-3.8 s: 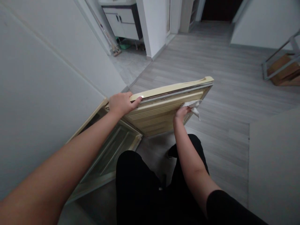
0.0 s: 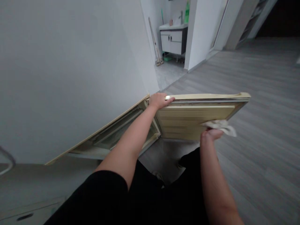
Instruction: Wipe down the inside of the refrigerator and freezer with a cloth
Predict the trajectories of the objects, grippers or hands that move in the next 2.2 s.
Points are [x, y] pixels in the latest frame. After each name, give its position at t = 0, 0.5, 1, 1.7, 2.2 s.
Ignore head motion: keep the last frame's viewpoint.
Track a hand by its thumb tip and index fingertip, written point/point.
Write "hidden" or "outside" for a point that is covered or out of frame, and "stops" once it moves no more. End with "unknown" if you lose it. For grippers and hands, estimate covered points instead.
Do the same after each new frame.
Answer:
white cloth: [220, 127] [219, 103] [192, 130] [141, 183] [156, 187]
small freezer door with cream lining: [195, 117] [192, 125] [175, 139] [135, 171] [124, 147]
left hand: [174, 97]/[165, 100] [166, 140]/[164, 132] [184, 202]/[179, 193] unknown
right hand: [220, 126]/[219, 116] [226, 106]/[228, 108] unknown

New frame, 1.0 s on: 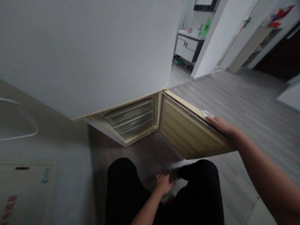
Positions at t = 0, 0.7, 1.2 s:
white cloth: [199, 125] [153, 155] [158, 165]
small freezer door with cream lining: [181, 130] [150, 144] [135, 128]

